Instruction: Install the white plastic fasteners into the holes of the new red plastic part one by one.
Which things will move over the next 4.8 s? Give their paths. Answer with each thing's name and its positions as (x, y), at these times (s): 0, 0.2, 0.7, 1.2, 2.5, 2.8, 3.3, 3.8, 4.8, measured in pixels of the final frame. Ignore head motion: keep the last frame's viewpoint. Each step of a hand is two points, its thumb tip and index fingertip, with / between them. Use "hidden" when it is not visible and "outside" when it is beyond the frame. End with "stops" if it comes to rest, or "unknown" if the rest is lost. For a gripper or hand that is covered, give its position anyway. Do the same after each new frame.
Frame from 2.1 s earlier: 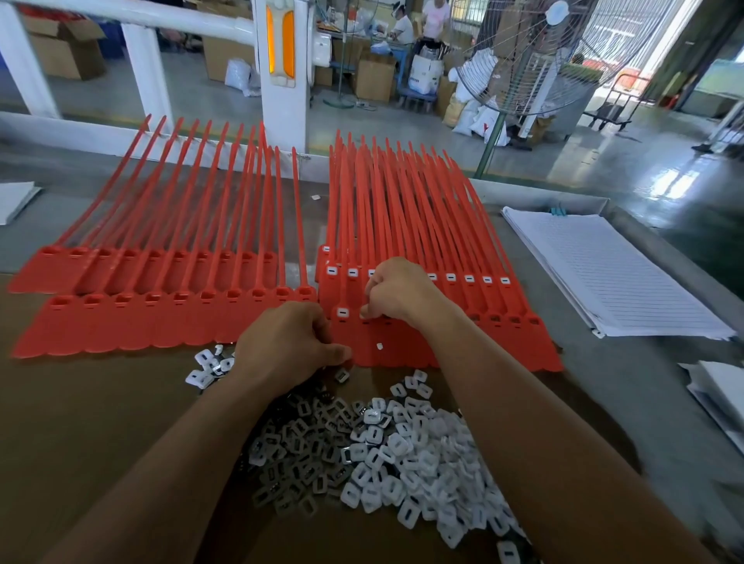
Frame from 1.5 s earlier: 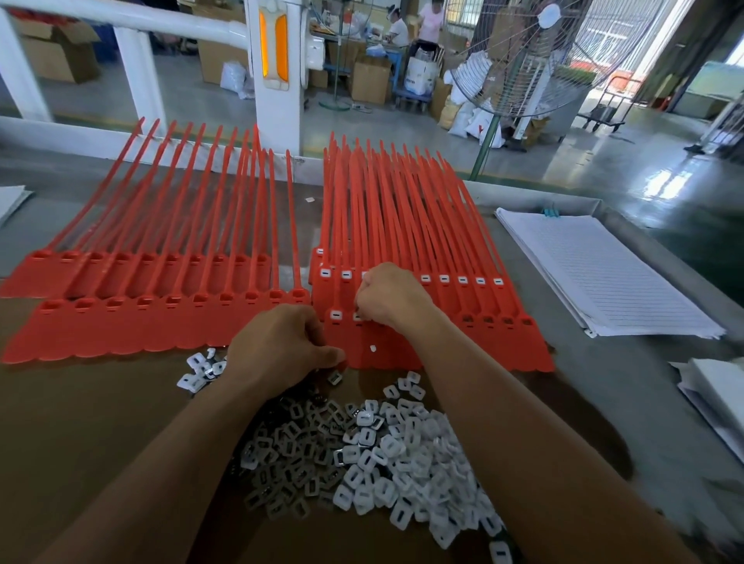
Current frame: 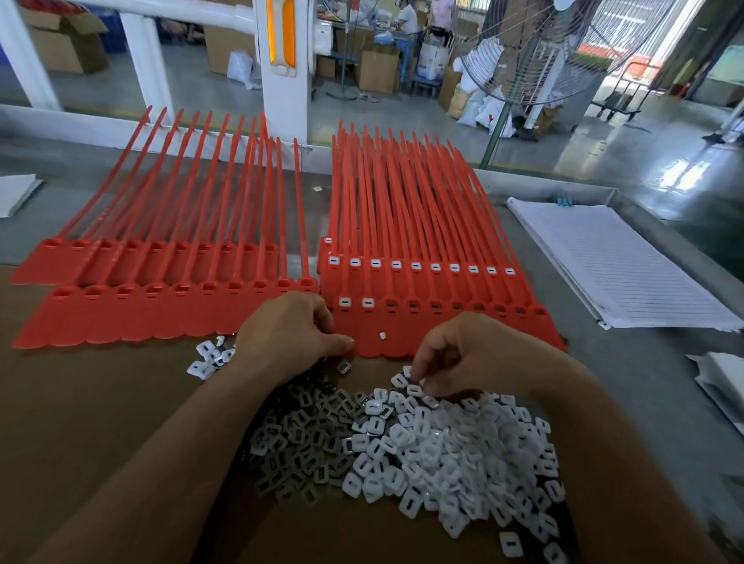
white plastic fastener: hidden (430, 400) (426, 369) (413, 315) (390, 305) stops
right hand: (416, 389)/(405, 381) (431, 412)/(415, 398) (426, 368)/(420, 366) (410, 307)/(399, 307) (415, 308)/(382, 289) (418, 311)/(383, 291) (412, 311)/(381, 291) (410, 313)/(383, 295) (408, 388)/(400, 382)

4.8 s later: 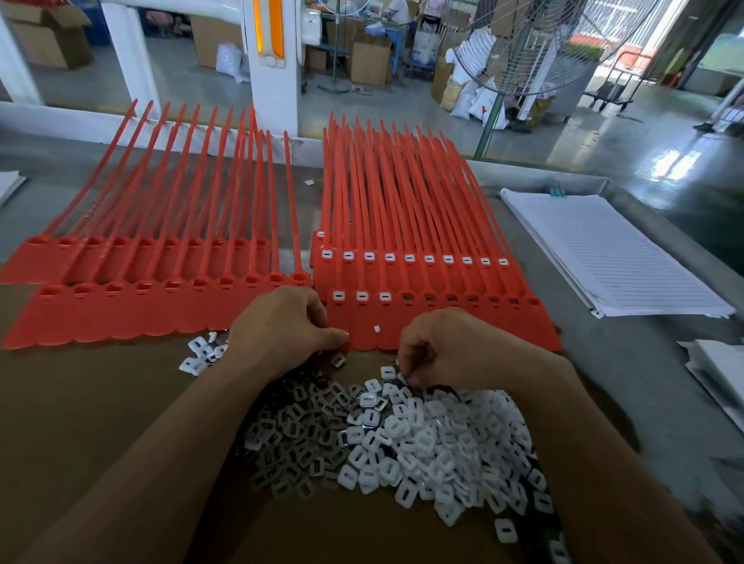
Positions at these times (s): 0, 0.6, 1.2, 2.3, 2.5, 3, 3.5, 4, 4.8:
white plastic fastener: (402, 376) (408, 328) (411, 291) (406, 299) stops
right hand: (402, 381)/(394, 375) (401, 332)/(393, 332) (414, 285)/(407, 279) (422, 301)/(399, 282) (425, 303)/(399, 283) (428, 303)/(399, 288) (419, 307)/(404, 290) (428, 343)/(424, 342) (443, 372)/(437, 364)

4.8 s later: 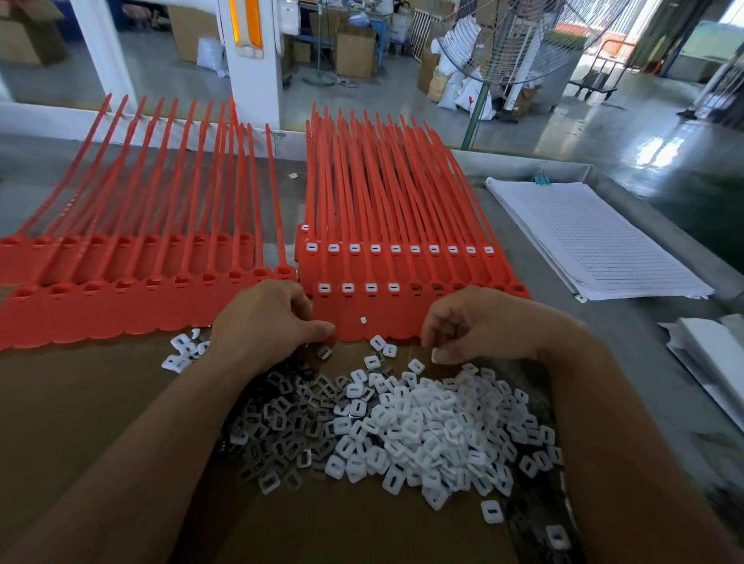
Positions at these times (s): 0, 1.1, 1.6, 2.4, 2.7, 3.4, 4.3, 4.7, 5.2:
white plastic fastener: (436, 354) (415, 288) stops
white plastic fastener: hidden hidden hidden hidden hidden hidden (464, 377) (461, 347) (464, 311)
right hand: (430, 362)/(424, 354) (412, 280)/(409, 278) (410, 283)/(410, 283) (407, 286)/(414, 274) (407, 292)/(413, 276) (422, 273)/(413, 274) (456, 392)/(448, 376) (454, 343)/(453, 349) (457, 320)/(455, 301)

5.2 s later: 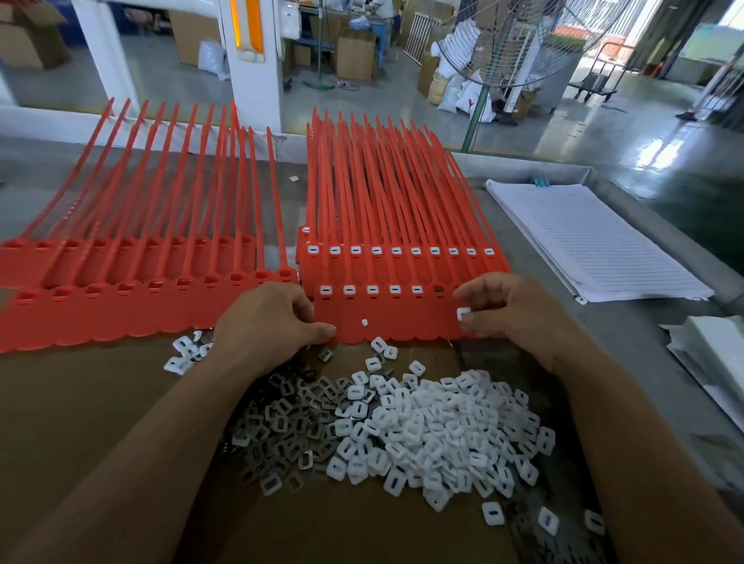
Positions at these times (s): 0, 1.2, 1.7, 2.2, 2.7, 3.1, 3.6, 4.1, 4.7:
white plastic fastener: (463, 314) (434, 293) (433, 295) (438, 289) stops
white plastic fastener: hidden hidden hidden hidden hidden (456, 379) (462, 356) (465, 281) (456, 292)
right hand: (456, 323)/(454, 304) (428, 292)/(424, 281) (428, 294)/(429, 282) (443, 279)/(430, 277) (474, 297)/(468, 296) (450, 385)/(445, 374) (460, 353)/(453, 349) (467, 274)/(457, 274) (453, 287)/(442, 279)

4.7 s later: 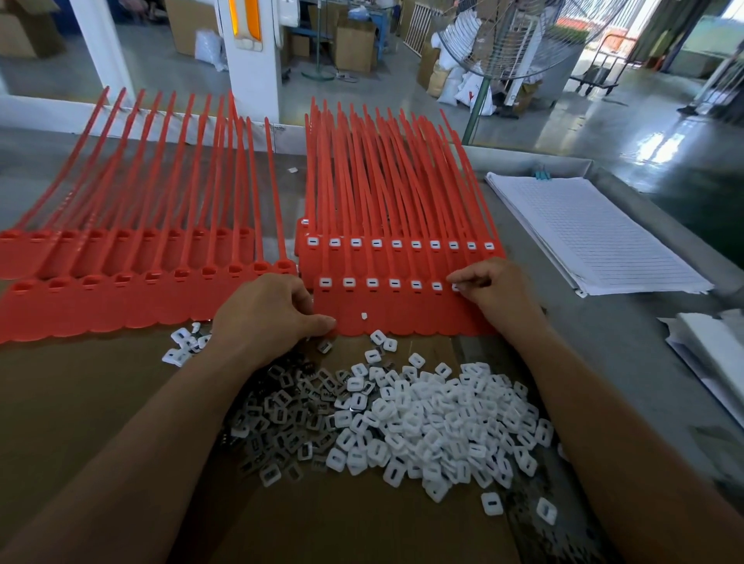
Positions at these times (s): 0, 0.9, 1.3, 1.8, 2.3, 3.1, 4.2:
white plastic fastener: hidden hidden (443, 370) (443, 370) (448, 346) (498, 270) (477, 286)
right hand: (453, 282)/(442, 273) (455, 277)/(446, 275) (481, 263)/(466, 256) (440, 363)/(432, 353) (440, 352)/(442, 344) (498, 265)/(494, 261) (472, 284)/(470, 276)

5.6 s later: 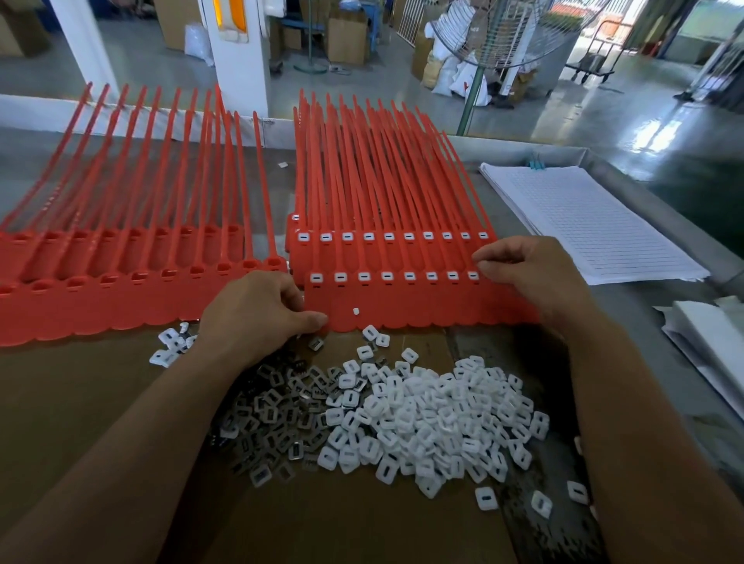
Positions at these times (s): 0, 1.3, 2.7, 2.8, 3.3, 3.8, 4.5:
white plastic fastener: hidden (467, 338) (491, 279) (490, 279) (489, 280) (493, 278) (499, 276)
right hand: (475, 264)/(469, 249) (461, 332)/(456, 331) (485, 275)/(484, 269) (485, 277)/(484, 269) (485, 277)/(484, 259) (486, 279)/(480, 273) (437, 361)/(448, 351)

